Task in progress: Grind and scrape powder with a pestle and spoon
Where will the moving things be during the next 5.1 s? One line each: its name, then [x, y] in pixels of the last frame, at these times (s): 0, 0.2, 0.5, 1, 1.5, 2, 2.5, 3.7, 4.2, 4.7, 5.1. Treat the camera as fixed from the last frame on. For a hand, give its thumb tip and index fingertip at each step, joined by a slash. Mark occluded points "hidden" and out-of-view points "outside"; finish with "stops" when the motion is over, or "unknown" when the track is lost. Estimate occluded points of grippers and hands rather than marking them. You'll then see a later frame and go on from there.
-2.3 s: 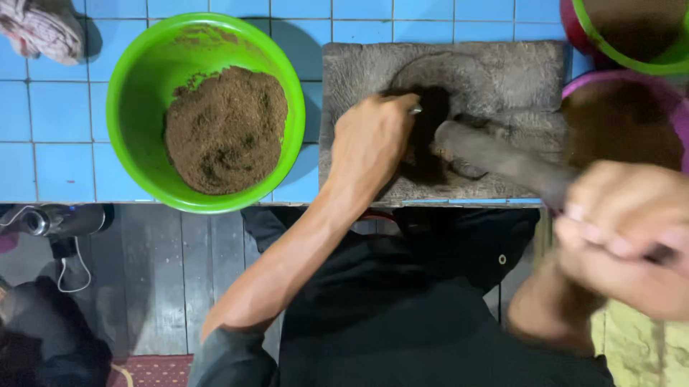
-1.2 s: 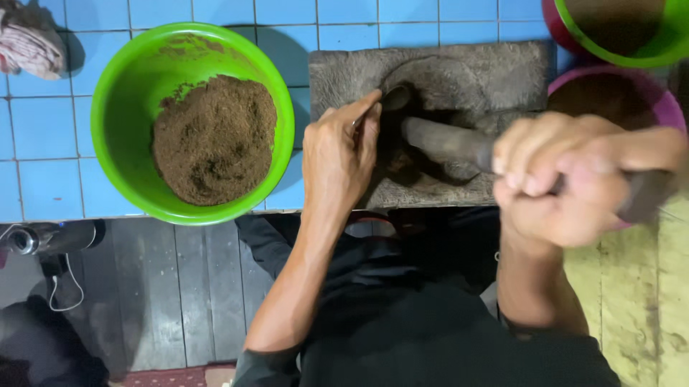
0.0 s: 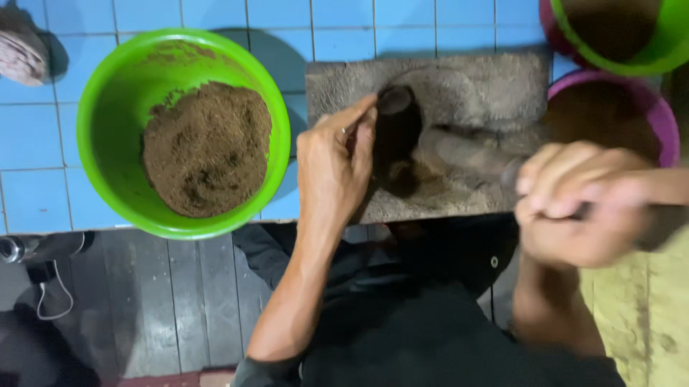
long dark pestle: [515, 174] [507, 171] [500, 177] [497, 198] [473, 165] [518, 189] [582, 197] hidden [581, 214] stops
small metal spoon: [369, 114] [368, 112] [372, 116] [376, 114] [373, 115] [373, 122] [415, 113] [456, 162] [444, 141] [456, 185] [440, 164]
left hand: [368, 119]/[377, 100] [366, 119]/[375, 99] [373, 120]/[380, 102] [374, 120]/[382, 102] [374, 120]/[379, 102] [371, 122]/[380, 105] [410, 120]/[420, 103] [454, 172]/[463, 148] [434, 148]/[451, 126] [458, 188]/[446, 198] [427, 149]/[435, 157]
right hand: [600, 169]/[570, 205] [594, 163]/[585, 181] [576, 171]/[565, 191] [588, 218]/[572, 232] [527, 151]/[521, 167] [614, 182]/[591, 200] [601, 212]/[669, 256] unknown

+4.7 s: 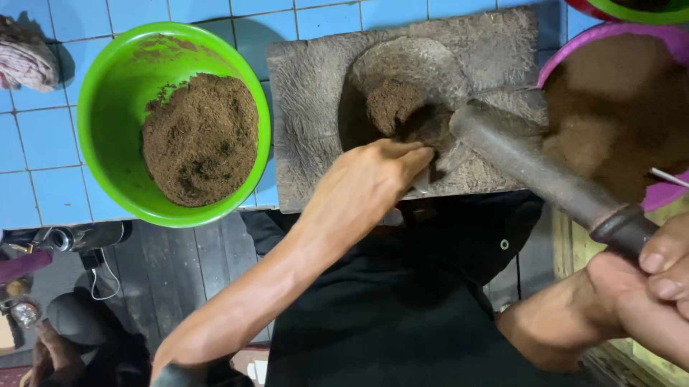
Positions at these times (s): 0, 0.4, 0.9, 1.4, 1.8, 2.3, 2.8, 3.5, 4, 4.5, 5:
long dark pestle: [576, 193] [580, 197] [578, 196] [570, 190] [506, 183] [410, 146] [436, 127] [414, 133] [408, 121] [437, 131] [437, 139]
small metal spoon: [421, 167] [405, 145] [372, 144] [371, 99] [346, 109] [325, 92] [322, 91] [325, 84] [323, 79] [326, 88] [323, 87]
left hand: [424, 169]/[411, 181] [390, 129]/[400, 137] [379, 151]/[382, 135] [356, 117]/[364, 121] [343, 113]/[350, 92] [327, 98]/[332, 80] [321, 96]/[328, 75] stops
right hand: outside/[665, 305] outside/[664, 309] outside/[660, 305] outside/[658, 296] [546, 196]/[595, 240] [478, 130]/[477, 148] [522, 104]/[481, 153] [483, 114]/[479, 139] [465, 104]/[461, 141] [506, 101]/[479, 159] [506, 117]/[482, 171]

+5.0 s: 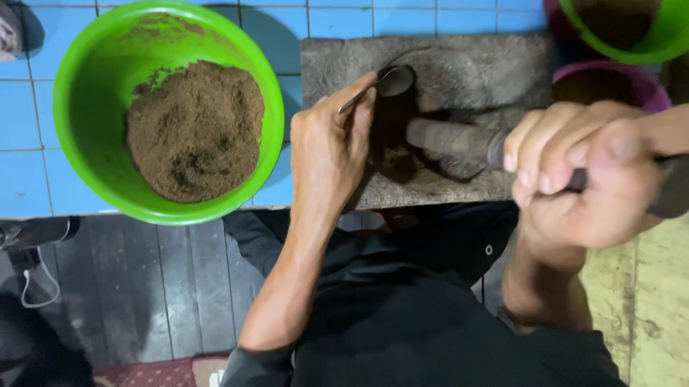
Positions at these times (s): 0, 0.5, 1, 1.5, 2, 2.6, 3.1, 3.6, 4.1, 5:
long dark pestle: [501, 149] [467, 150] [487, 139] [520, 153] [567, 216] [560, 219] [552, 226] [555, 216] [554, 215] [546, 212]
small metal spoon: [369, 90] [370, 94] [372, 95] [372, 97] [450, 121] [430, 101] [418, 162] [446, 107] [435, 126] [432, 125]
left hand: [369, 98]/[375, 81] [371, 101]/[376, 82] [371, 100]/[378, 80] [374, 100]/[380, 82] [428, 125]/[432, 132] [419, 98]/[433, 100] [409, 154]/[421, 150] [423, 102]/[415, 118] [417, 121]/[421, 134] [406, 128]/[407, 150]
right hand: [577, 134]/[546, 183] [535, 124]/[530, 147] [583, 98]/[567, 123] [588, 155]/[581, 188] outside/[661, 316] [611, 275]/[614, 328] [609, 282]/[614, 316] [681, 335]/[633, 313] [605, 281]/[615, 318] [675, 352]/[631, 308]

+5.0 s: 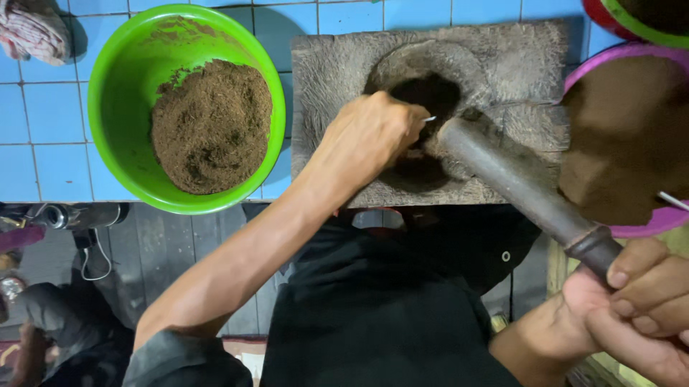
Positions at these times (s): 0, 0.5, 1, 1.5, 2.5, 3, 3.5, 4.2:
long dark pestle: [558, 217] [559, 219] [557, 213] [562, 212] [475, 164] [490, 171] [483, 158] [487, 180]
small metal spoon: [426, 120] [410, 123] [429, 117] [430, 133] [362, 98] [360, 100] [363, 93] [363, 87]
left hand: [400, 124]/[399, 147] [388, 120]/[387, 140] [400, 111]/[407, 131] [416, 133]/[417, 138] [364, 103]/[371, 86] [361, 100]/[369, 83] stops
right hand: outside/[650, 332] outside/[660, 331] [673, 328]/[653, 333] [676, 316]/[660, 337] [568, 161]/[551, 187] [602, 167]/[574, 199] [569, 170]/[562, 193] [610, 217]/[564, 237]

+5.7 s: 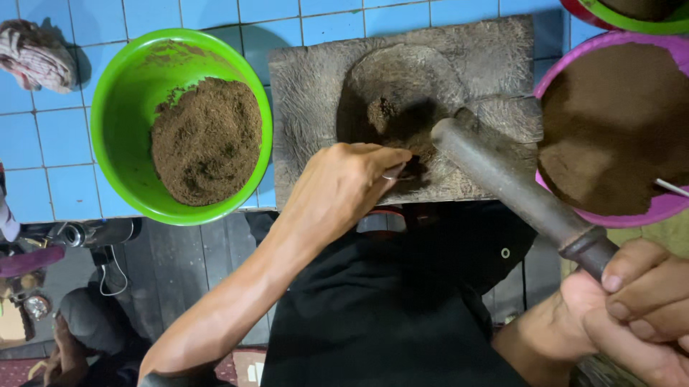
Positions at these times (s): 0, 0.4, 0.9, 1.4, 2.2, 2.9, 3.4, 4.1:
long dark pestle: [554, 219] [553, 222] [546, 218] [553, 218] [550, 219] [545, 218] [547, 222] [448, 146]
small metal spoon: [396, 174] [374, 106] [374, 161] [405, 107] [412, 152] [366, 155] [399, 134] [344, 113]
left hand: [393, 169]/[402, 159] [371, 108]/[383, 91] [378, 159]/[376, 169] [380, 96]/[395, 110] [400, 146]/[404, 148] [373, 151]/[380, 143] [371, 128]/[379, 143] [344, 116]/[350, 103]
right hand: outside/[652, 332] [625, 313]/[641, 337] [576, 278]/[654, 330] [593, 295]/[662, 331] [654, 373]/[638, 331] [655, 371]/[631, 333] [675, 357]/[639, 343] [487, 175]/[514, 198]

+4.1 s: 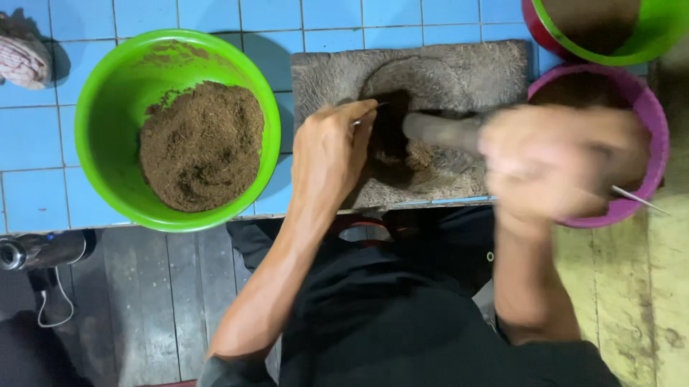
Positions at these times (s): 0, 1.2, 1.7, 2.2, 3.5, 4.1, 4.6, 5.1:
long dark pestle: [484, 137] [476, 139] [516, 139] [482, 134] [522, 113] [499, 109] [501, 122] [451, 130]
small metal spoon: [369, 112] [354, 86] [356, 85] [355, 81] [355, 86] [347, 84] [346, 78] [347, 87]
left hand: [370, 114]/[374, 102] [356, 91]/[359, 81] [357, 92]/[362, 81] [358, 86]/[360, 76] [355, 89]/[361, 77] [348, 88]/[353, 76] stops
right hand: [524, 160]/[545, 181] [576, 132]/[549, 163] [597, 149]/[582, 175] [583, 124]/[578, 142] [667, 71]/[624, 89] [641, 72]/[605, 96] [641, 131]/[601, 138] [519, 115]/[491, 160]

